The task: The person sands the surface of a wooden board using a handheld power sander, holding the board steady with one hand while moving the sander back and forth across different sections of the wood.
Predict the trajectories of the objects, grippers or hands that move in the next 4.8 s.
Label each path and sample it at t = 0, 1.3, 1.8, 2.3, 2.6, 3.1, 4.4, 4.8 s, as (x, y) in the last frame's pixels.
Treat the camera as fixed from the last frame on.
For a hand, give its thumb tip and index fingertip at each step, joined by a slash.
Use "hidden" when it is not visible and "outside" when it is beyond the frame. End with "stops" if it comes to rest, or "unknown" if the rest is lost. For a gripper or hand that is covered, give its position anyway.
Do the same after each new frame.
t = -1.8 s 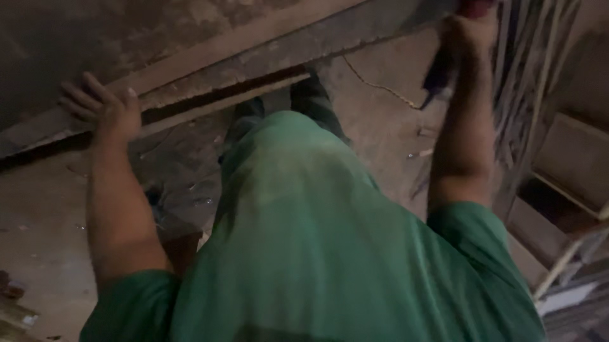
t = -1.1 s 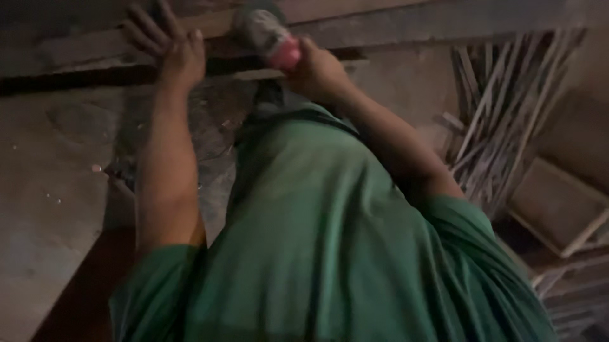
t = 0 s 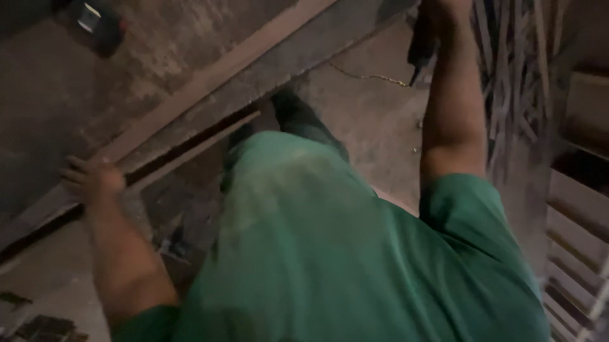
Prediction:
red and black angle grinder sander: (430, 24) hidden (373, 42) (466, 25) (474, 31) (419, 43) (307, 82) (259, 91)
long narrow wooden board: (205, 84) (313, 44) (314, 37) (308, 52) (288, 36) (245, 52) (204, 67) (174, 82)
left hand: (108, 150)/(66, 151) (233, 72)/(176, 50) (224, 72)/(168, 47) (223, 87)/(170, 57) (171, 127)/(145, 104) (257, 66)/(245, 44) (200, 85)/(195, 77) (184, 84)/(193, 66)

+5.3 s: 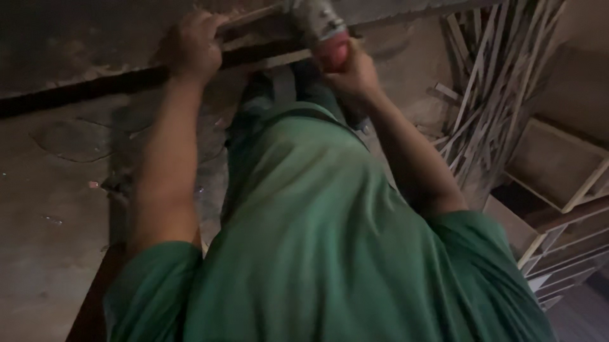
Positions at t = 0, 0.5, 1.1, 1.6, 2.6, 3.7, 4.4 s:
red and black angle grinder sander: (332, 49) (426, 34) (483, 27) (477, 65) (485, 75) (447, 72) (310, 41)
long narrow wooden board: (262, 14) (293, 2) outside outside outside outside outside
left hand: (204, 32)/(223, 19) (173, 46)/(190, 31) (231, 32)/outside outside/(226, 7) (129, 34)/(112, 22) (228, 1)/outside (187, 11)/outside
right hand: (323, 75)/(339, 40) (407, 43)/(426, 22) (475, 18)/(488, 8) (454, 66)/(461, 64) (465, 71)/(464, 73) (429, 77)/(436, 69) (307, 70)/(319, 30)

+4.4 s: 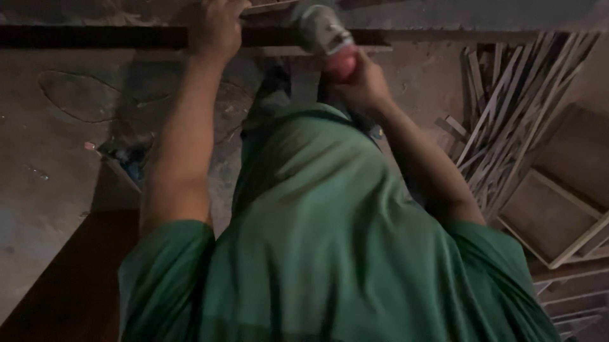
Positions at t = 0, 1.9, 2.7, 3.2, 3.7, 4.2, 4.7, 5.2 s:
red and black angle grinder sander: (340, 61) (342, 65) (499, 80) (532, 95) (463, 120) (417, 100) (368, 80) (453, 82)
long narrow wooden board: (271, 7) (264, 17) (350, 37) (436, 51) (370, 28) (287, 32) (320, 27) (345, 34)
left hand: (228, 12)/(244, 4) (221, 25)/(239, 11) (172, 61)/(176, 45) (257, 68)/(244, 57) (195, 43)/(198, 40) (226, 28)/(227, 22) (264, 28)/(266, 20) (241, 49)/(241, 38)
right hand: (331, 88)/(350, 53) (334, 91)/(349, 52) (480, 84)/(501, 68) (530, 84)/(535, 84) (449, 115)/(460, 109) (397, 113)/(421, 95) (359, 102)/(377, 77) (437, 93)/(457, 79)

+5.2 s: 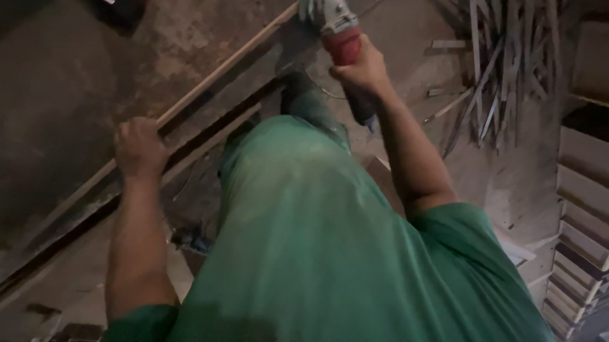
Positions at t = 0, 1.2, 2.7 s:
red and black angle grinder sander: (344, 49) (286, 85) (435, 25)
long narrow wooden board: (205, 87) (190, 94) (238, 23)
left hand: (158, 138)/(152, 130) (157, 118)/(158, 113) (151, 120)/(139, 100)
right hand: (334, 71)/(349, 42) (288, 109)/(295, 71) (419, 25)/(419, 25)

